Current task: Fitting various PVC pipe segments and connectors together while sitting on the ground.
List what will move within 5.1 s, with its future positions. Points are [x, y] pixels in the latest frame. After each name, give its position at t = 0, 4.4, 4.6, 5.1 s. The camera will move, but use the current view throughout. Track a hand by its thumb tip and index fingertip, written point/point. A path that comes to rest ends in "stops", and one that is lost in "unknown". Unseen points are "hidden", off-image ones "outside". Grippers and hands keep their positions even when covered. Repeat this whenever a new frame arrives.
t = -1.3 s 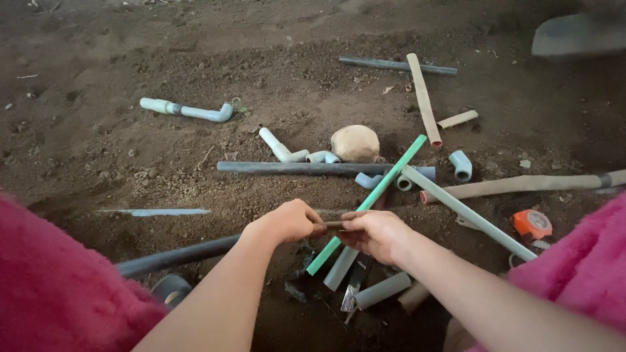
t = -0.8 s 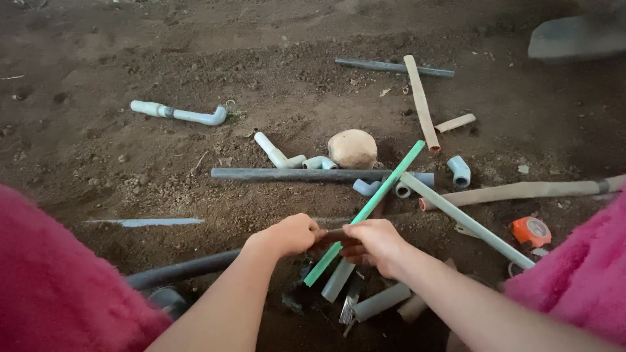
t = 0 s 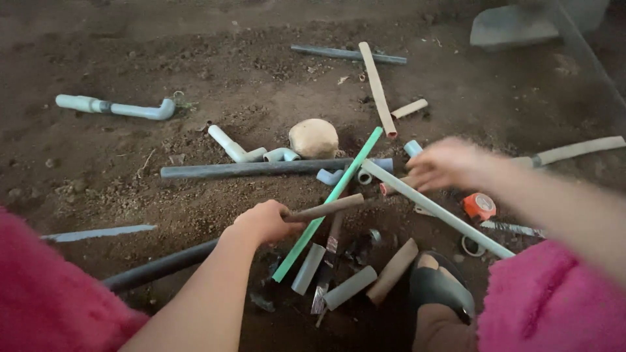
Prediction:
long black pipe: [166, 266] [137, 222] [137, 235] outside
thin brown hose: [325, 208] [301, 141] [318, 146] [342, 299]
short wide tan hose piece: [410, 109] [335, 133] [349, 161] [329, 168]
left hand: [301, 229]/[285, 237] [267, 202]/[264, 192] [268, 204]/[267, 192] [283, 219]/[283, 213]
right hand: [411, 161]/[412, 164] [354, 110]/[355, 118] [370, 156]/[366, 163] [366, 149]/[362, 172]

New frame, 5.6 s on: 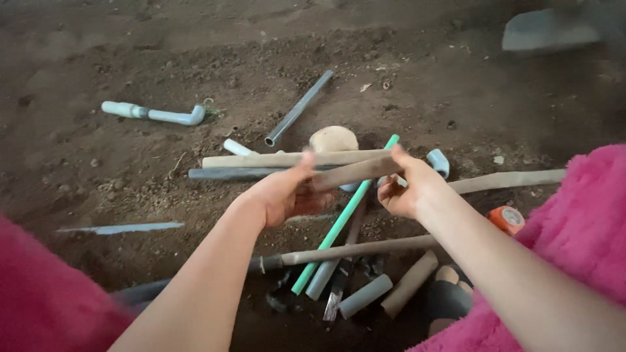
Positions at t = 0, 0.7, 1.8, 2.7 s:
long black pipe: [161, 290] [161, 290] [210, 260] [207, 259]
thin brown hose: [357, 249] [357, 249] [357, 249] [350, 210]
short wide tan hose piece: [354, 172] [367, 178] [405, 182] [380, 204]
left hand: [306, 151]/[321, 176] [349, 196]/[349, 207] [319, 255]/[310, 228] [349, 216]/[337, 213]
right hand: [399, 143]/[400, 169] [351, 179]/[369, 180] [395, 169]/[396, 172] [350, 194]/[369, 202]

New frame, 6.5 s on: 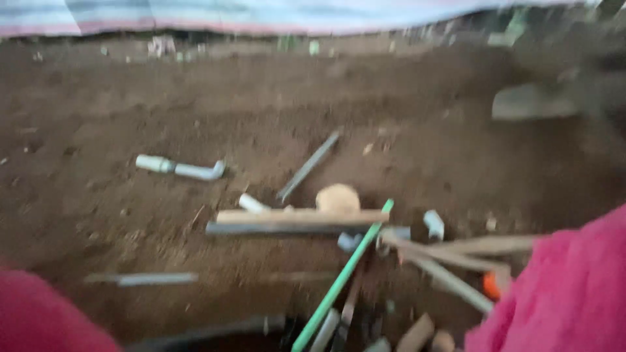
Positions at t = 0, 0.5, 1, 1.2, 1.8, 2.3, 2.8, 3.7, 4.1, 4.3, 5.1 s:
long black pipe: [215, 332] [215, 332] [215, 332] [215, 332] [200, 333] [181, 339] [154, 348] [195, 341] [196, 344] [198, 339] [196, 337]
short wide tan hose piece: hidden hidden [583, 195] [428, 236] [369, 282] [353, 282] [354, 258] [388, 247] [388, 243] [388, 241] [391, 236]

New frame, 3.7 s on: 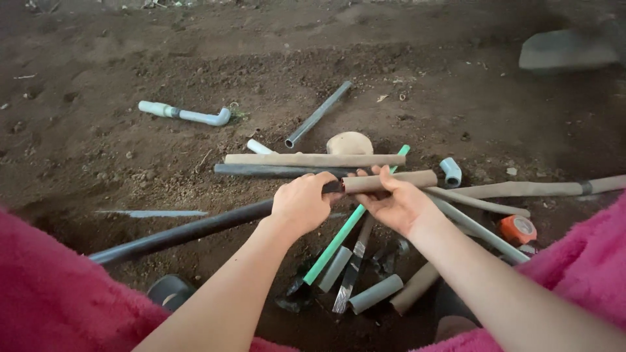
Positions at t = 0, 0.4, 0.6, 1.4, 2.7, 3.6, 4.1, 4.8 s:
long black pipe: [201, 229] [201, 229] [203, 227] [201, 232] [202, 231] [199, 254] stops
short wide tan hose piece: [390, 182] [390, 179] [390, 177] [393, 174] [375, 236] [361, 217] [350, 217] [350, 219]
left hand: [330, 195]/[334, 183] [337, 194]/[339, 182] [339, 191]/[337, 181] [356, 199]/[342, 184] [343, 198]/[346, 187] [337, 163]/[340, 174] [320, 164]/[339, 169] [330, 167]/[340, 169]
right hand: [388, 164]/[376, 168] [382, 165]/[373, 169] [375, 163]/[368, 168] [372, 171]/[372, 174] [352, 215]/[353, 211] [341, 192]/[342, 197] [341, 178]/[327, 202] [339, 180]/[333, 194]

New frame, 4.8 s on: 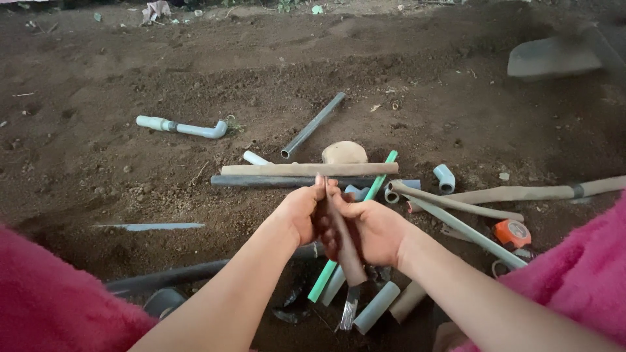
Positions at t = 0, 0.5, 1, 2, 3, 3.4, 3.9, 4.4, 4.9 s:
short wide tan hose piece: [343, 232] [350, 244] [341, 244] [359, 238] [358, 243] [343, 240] [332, 227] [339, 245] [336, 238]
left hand: [323, 179]/[334, 181] [328, 191]/[338, 195] [337, 188]/[340, 195] [328, 168]/[352, 188] [333, 178]/[340, 185] [317, 183]/[321, 190] [311, 188]/[317, 192] [312, 187]/[320, 190] [316, 186]/[326, 189]
right hand: [331, 193]/[326, 207] [332, 193]/[328, 202] [337, 189]/[330, 203] [340, 185]/[337, 204] [333, 204]/[336, 210] [321, 215]/[327, 236] [317, 216]/[319, 240] [320, 223]/[320, 234] [326, 221]/[326, 230]

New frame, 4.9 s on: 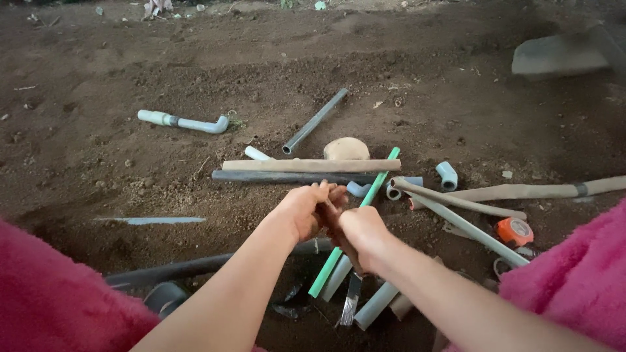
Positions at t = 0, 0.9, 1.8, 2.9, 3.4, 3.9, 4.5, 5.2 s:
short wide tan hose piece: [340, 235] [346, 220] [329, 209] [315, 201] [315, 203] [306, 197] [324, 209] [324, 211]
left hand: [321, 182]/[330, 185] [340, 181]/[349, 181] [319, 177]/[331, 175] [318, 167]/[318, 185] [307, 158]/[329, 170] [325, 158]/[326, 186] [303, 160]/[318, 164] [327, 170]/[322, 167]
right hand: [330, 217]/[330, 226] [344, 210]/[335, 211] [333, 202]/[335, 222] [314, 220]/[312, 232] [322, 199]/[309, 238] [311, 212]/[314, 239] [323, 190]/[313, 221] [330, 188]/[314, 210]

